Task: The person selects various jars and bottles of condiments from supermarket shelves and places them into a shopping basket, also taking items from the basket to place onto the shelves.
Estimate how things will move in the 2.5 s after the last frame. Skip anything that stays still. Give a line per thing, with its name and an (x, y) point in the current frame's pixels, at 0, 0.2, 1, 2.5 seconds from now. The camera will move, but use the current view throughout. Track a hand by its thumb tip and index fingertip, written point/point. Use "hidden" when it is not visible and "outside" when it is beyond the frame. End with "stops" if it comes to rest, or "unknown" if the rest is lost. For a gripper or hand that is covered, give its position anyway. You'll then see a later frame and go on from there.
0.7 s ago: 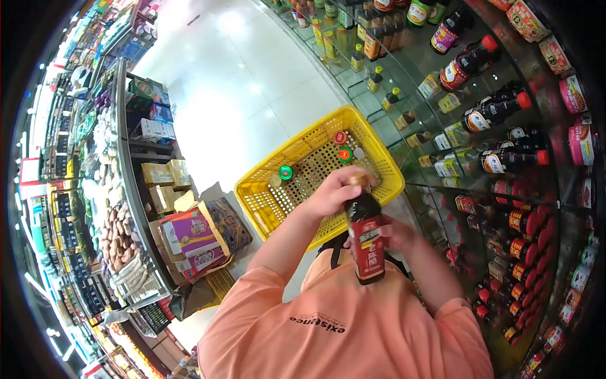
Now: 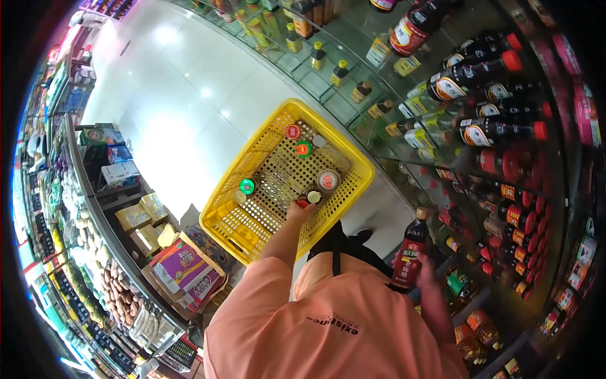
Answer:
dark vinegar bottle with red label: (410, 254) (413, 256) (423, 266) (471, 325)
red-lidded sauce jar: (303, 202) (298, 209) (284, 206) (528, 310)
left hand: (314, 208)/(295, 203) (302, 216)/(293, 208) (289, 216)/(271, 207) (520, 316)/(534, 305)
right hand: (419, 253)/(406, 247) (422, 257)/(409, 249) (432, 270)/(420, 261) (469, 331)/(470, 322)

